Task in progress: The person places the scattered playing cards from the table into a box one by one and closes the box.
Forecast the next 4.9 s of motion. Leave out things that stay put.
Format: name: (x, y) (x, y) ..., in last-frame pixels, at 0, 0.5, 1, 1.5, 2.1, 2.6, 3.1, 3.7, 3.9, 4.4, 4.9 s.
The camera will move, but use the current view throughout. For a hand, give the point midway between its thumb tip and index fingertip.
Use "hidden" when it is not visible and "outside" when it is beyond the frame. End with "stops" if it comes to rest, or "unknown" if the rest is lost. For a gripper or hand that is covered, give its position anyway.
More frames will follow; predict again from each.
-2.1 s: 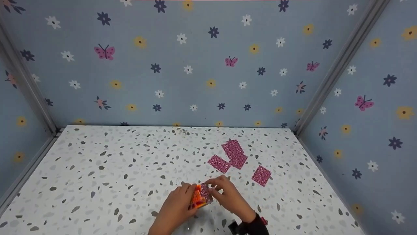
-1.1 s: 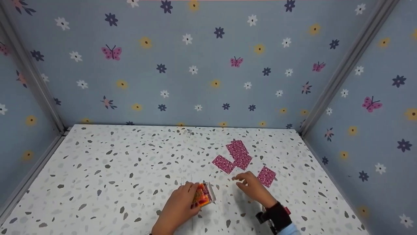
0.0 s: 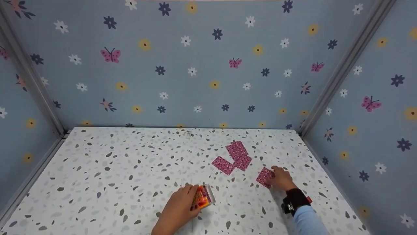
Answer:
pink patterned playing card: (266, 178) (265, 179) (263, 183) (262, 183) (253, 182) (236, 185) (226, 190) (217, 194) (216, 193) (213, 193) (208, 195)
right hand: (264, 171) (261, 174) (262, 179) (263, 175) (251, 171) (237, 175) (226, 180) (217, 184) (214, 184) (211, 181) (205, 183)

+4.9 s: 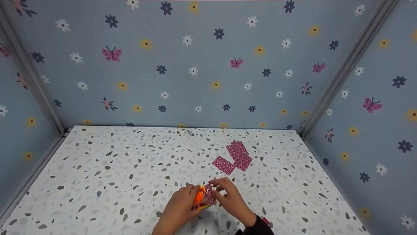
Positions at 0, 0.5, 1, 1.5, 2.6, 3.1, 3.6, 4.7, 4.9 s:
pink patterned playing card: (224, 165) (224, 165) (224, 165) (222, 165) (222, 165) (223, 167) (224, 167) (220, 189) (219, 192)
right hand: (206, 183) (210, 181) (220, 171) (223, 162) (222, 166) (223, 162) (224, 162) (218, 181) (216, 184)

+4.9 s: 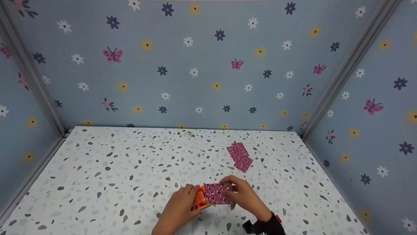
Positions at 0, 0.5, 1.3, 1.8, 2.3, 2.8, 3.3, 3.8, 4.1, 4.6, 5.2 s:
pink patterned playing card: (219, 194) (218, 194) (217, 192) (210, 195) (209, 195) (209, 195) hidden hidden hidden hidden hidden
right hand: (216, 185) (216, 185) (218, 180) (211, 185) (209, 188) (209, 188) (208, 188) (222, 174) (231, 166) (238, 160) (233, 155)

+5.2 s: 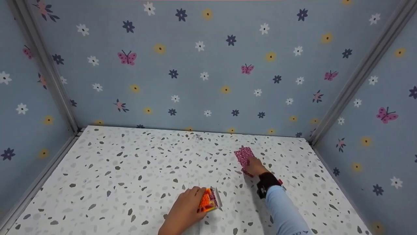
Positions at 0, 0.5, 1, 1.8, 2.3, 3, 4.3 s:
pink patterned playing card: (246, 159) (245, 160) (243, 161) (239, 163) (238, 164) (238, 166) (230, 186)
right hand: (241, 160) (239, 163) (235, 172) (236, 164) (237, 164) (239, 161) (228, 178)

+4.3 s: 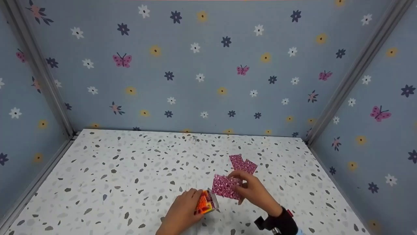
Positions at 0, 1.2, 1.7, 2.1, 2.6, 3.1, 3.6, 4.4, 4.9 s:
pink patterned playing card: (227, 187) (223, 200) (222, 201) (221, 201) (220, 201) (219, 201) (217, 202) (214, 202) hidden
right hand: (225, 179) (219, 192) (216, 193) (214, 192) (216, 190) (216, 191) (214, 191) (212, 190) (226, 172)

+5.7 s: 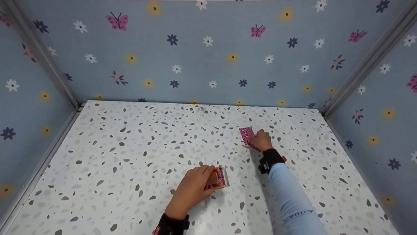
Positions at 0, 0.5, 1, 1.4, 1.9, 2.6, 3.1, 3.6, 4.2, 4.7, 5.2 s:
pink patterned playing card: (248, 136) (247, 135) (249, 134) (246, 133) (247, 133) (240, 142) (238, 161) (236, 175) (234, 180) (232, 179) (229, 178)
right hand: (249, 135) (247, 135) (248, 134) (246, 132) (246, 129) (239, 138) (240, 156) (237, 169) (235, 172) (231, 170) (232, 167)

